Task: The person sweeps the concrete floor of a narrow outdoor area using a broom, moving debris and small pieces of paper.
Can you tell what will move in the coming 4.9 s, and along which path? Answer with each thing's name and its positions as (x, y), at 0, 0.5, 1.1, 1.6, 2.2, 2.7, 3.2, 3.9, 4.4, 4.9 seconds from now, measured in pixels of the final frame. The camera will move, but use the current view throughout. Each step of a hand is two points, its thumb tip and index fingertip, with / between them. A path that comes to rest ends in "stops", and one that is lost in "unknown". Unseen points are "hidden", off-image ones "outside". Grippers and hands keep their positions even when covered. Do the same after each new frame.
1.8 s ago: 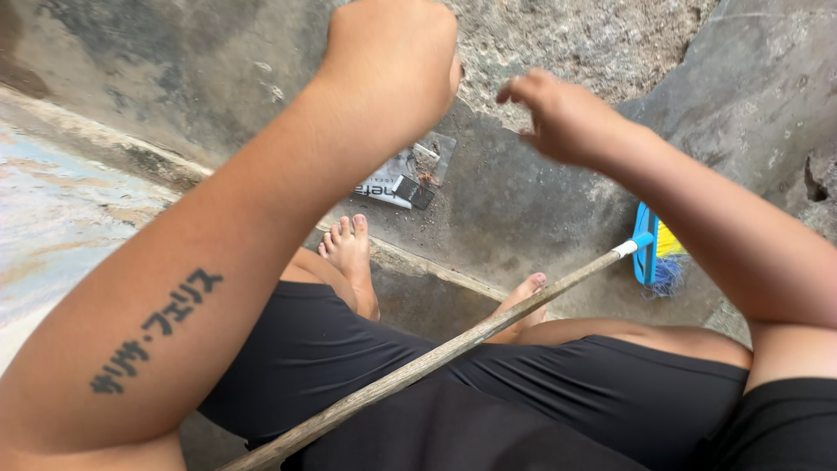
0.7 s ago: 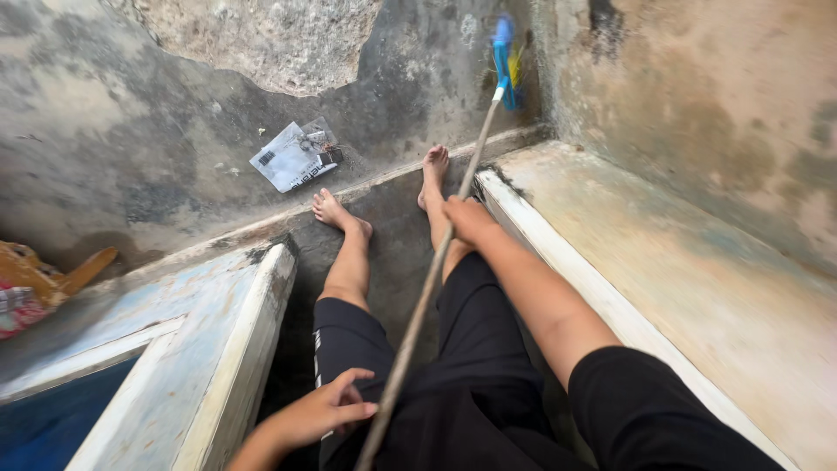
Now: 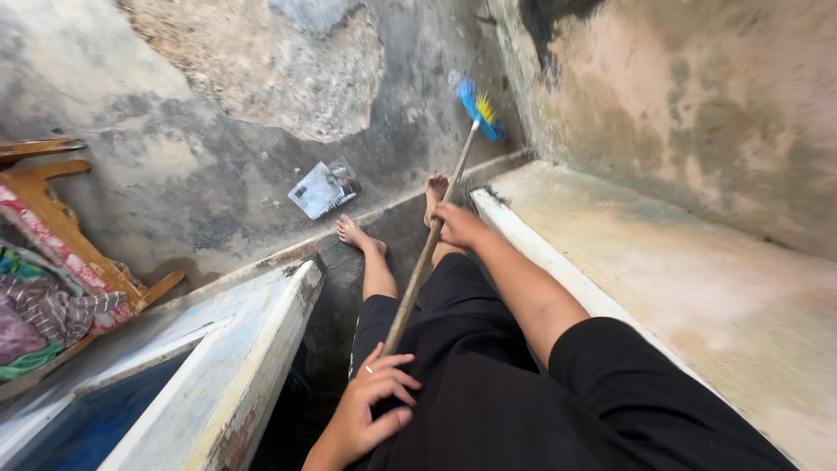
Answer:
wooden-handled broom with blue and yellow head: (449, 196) (447, 215) (359, 234) (345, 269) (263, 306) (292, 333) (253, 341) (244, 354) (399, 257) (435, 224)
white printed paper packet: (318, 191) (318, 191) (318, 191) (318, 191) (318, 191) (318, 191) (195, 285) (225, 202) stops
small clear plastic wrapper: (343, 175) (343, 175) (343, 175) (343, 175) (343, 175) (343, 175) (216, 264) (252, 183) stops
left hand: (400, 420)/(400, 412) (352, 334)/(359, 335) (368, 335)/(360, 348) (342, 371)/(335, 385) (299, 410)/(274, 427) outside outside (370, 454)/(360, 462) (373, 363)/(369, 366) (378, 370)/(372, 374)
right hand: (436, 232)/(433, 215) (435, 224)/(435, 205) (357, 250)/(360, 239) (369, 285)/(373, 269) (296, 301)/(308, 289) (342, 324)/(350, 312) (311, 336)/(320, 323) (311, 337)/(319, 324) (407, 259)/(417, 252) (407, 246)/(420, 235)

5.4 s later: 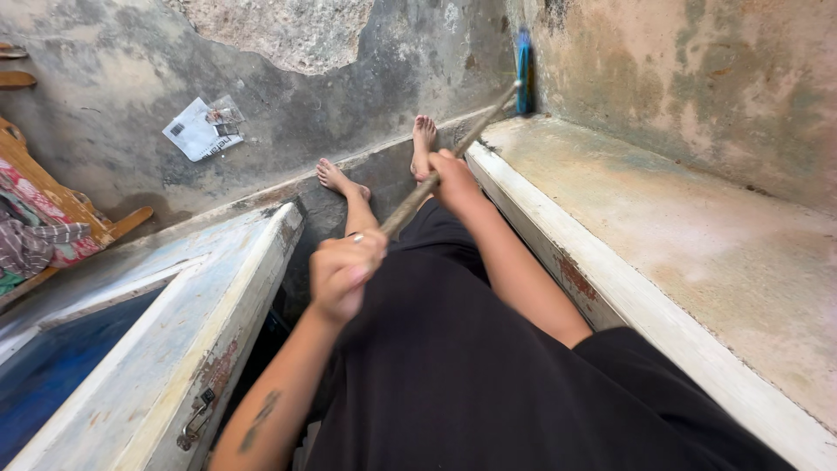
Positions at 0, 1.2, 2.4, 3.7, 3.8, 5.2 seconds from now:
wooden-handled broom with blue and yellow head: (460, 149) (424, 77) (437, 40) (456, 90) (452, 90) (292, 185)
left hand: (361, 272)/(358, 281) (347, 211)/(367, 211) (414, 169)/(416, 181) (373, 140)/(375, 165) (376, 159)/(372, 180) (271, 281)/(267, 307)
right hand: (420, 179)/(426, 174) (412, 125)/(403, 119) (422, 76)/(427, 83) (415, 125)/(422, 118) (417, 131)/(428, 125) (312, 214)/(320, 204)

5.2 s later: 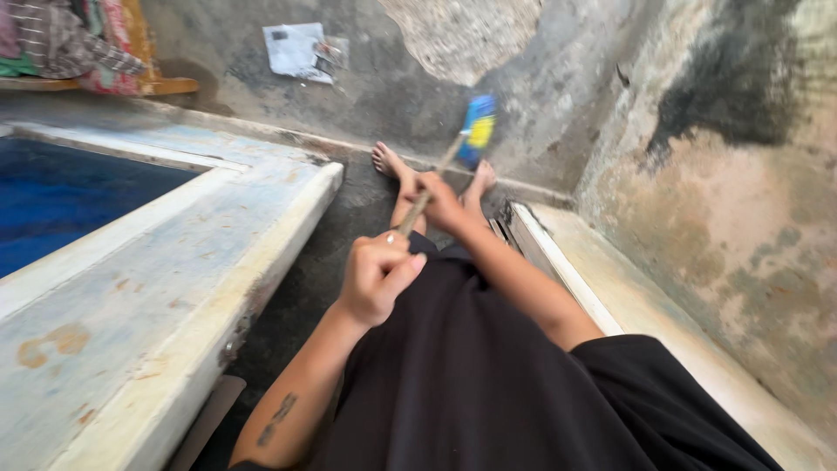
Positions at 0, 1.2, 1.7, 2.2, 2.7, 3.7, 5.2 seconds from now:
wooden-handled broom with blue and yellow head: (439, 170) (460, 122) (676, 99) (730, 59) (730, 43) outside outside
left hand: (417, 261)/(390, 281) (499, 327)/(466, 340) (665, 180)/(630, 190) (707, 152)/(663, 154) (761, 194)/(707, 195) outside outside
right hand: (404, 197)/(418, 192) (401, 189)/(420, 174) (573, 138)/(583, 131) (594, 101)/(611, 99) (589, 107)/(608, 107) outside (725, 4)/outside

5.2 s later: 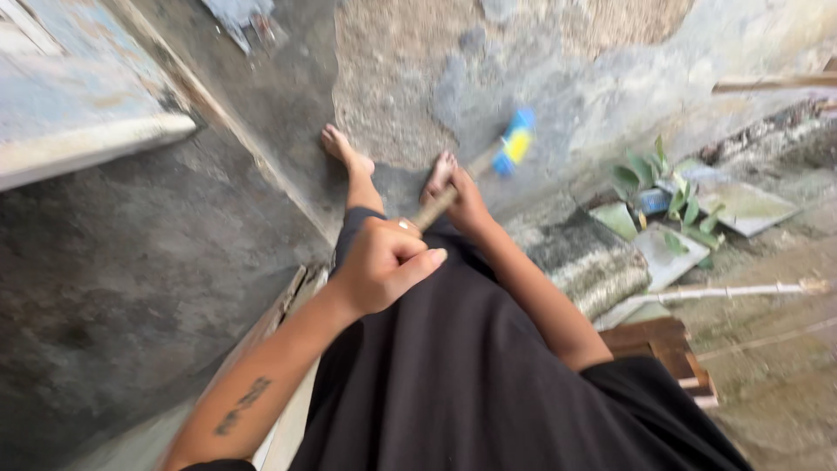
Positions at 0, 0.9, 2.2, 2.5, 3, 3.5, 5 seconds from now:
wooden-handled broom with blue and yellow head: (464, 179) (376, 117) (283, 138) (229, 131) (159, 239) (220, 200) (360, 30)
left hand: (441, 260)/(401, 275) (393, 268)/(356, 297) (298, 308)/(263, 344) (282, 392)/(251, 428) (347, 402)/(337, 422) (314, 238)/(316, 250) (275, 273)/(285, 272)
right hand: (433, 189)/(444, 184) (380, 159)/(393, 153) (327, 168)/(339, 162) (292, 176)/(299, 164) (288, 188)/(290, 215) (295, 197)/(304, 196) (412, 42)/(415, 37)

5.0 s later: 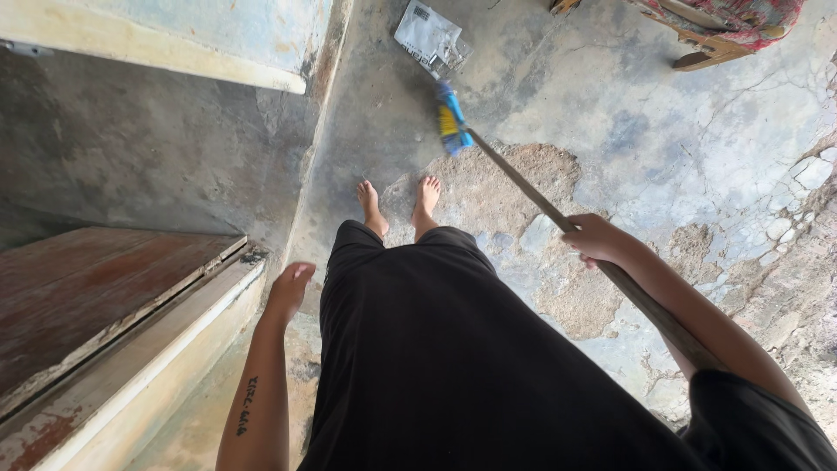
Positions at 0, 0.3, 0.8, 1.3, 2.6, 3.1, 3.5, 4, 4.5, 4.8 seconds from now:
wooden-handled broom with blue and yellow head: (536, 196) (585, 202) (422, 180) (527, 195) (493, 190) (474, 191) (455, 121) (502, 106) (491, 166) (461, 104)
white printed paper packet: (426, 33) (426, 33) (426, 33) (426, 33) (450, 36) (478, 59) stops
small clear plastic wrapper: (454, 55) (454, 55) (454, 55) (454, 55) (472, 62) (497, 84) (497, 84) hidden hidden hidden
left hand: (313, 269)/(313, 269) (319, 281)/(317, 283) (329, 230)/(326, 230) (315, 241)/(313, 240) (347, 171)/(345, 167) (355, 160)/(353, 156) (339, 157)/(338, 153) (332, 159)/(329, 157) (360, 172)/(358, 170) (348, 176)/(346, 174)
right hand: (565, 241)/(561, 232) (607, 243)/(602, 234) (443, 201)/(444, 203) (543, 226)/(538, 225) (505, 227)/(505, 221) (481, 223)/(482, 215) (471, 150)/(469, 162) (514, 139)/(510, 155) (506, 203)/(500, 199) (474, 125)/(472, 137)

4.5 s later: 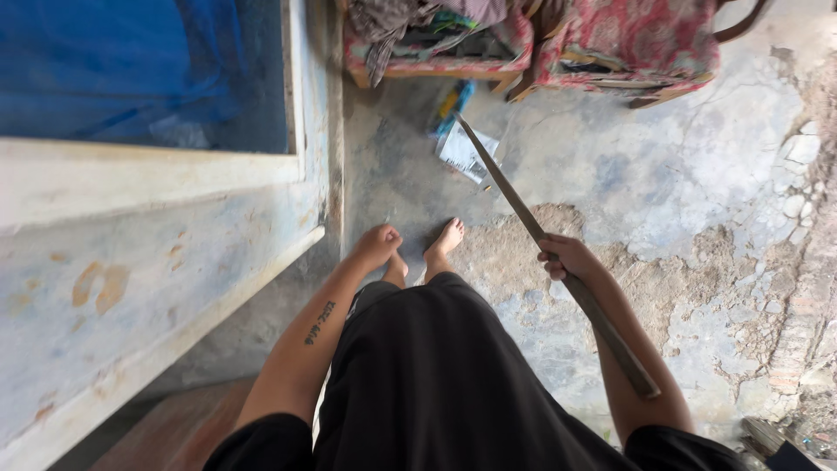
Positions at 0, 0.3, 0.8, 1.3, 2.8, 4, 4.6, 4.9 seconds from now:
wooden-handled broom with blue and yellow head: (521, 212) (483, 163) (527, 180) (470, 163) (453, 158) (406, 174) (415, 168) (441, 150)
left hand: (400, 237)/(396, 235) (390, 242)/(385, 241) (359, 259)/(357, 259) (350, 254)/(347, 250) (400, 266)/(399, 257) (339, 266)/(338, 262) (262, 206)/(263, 201) (244, 207)/(244, 203)
right hand: (542, 242)/(535, 239) (497, 179)/(497, 190) (544, 198)/(537, 206) (470, 239)/(473, 248) (459, 186)/(460, 193) (453, 255)/(461, 264) (439, 190)/(464, 199) (466, 167)/(495, 178)

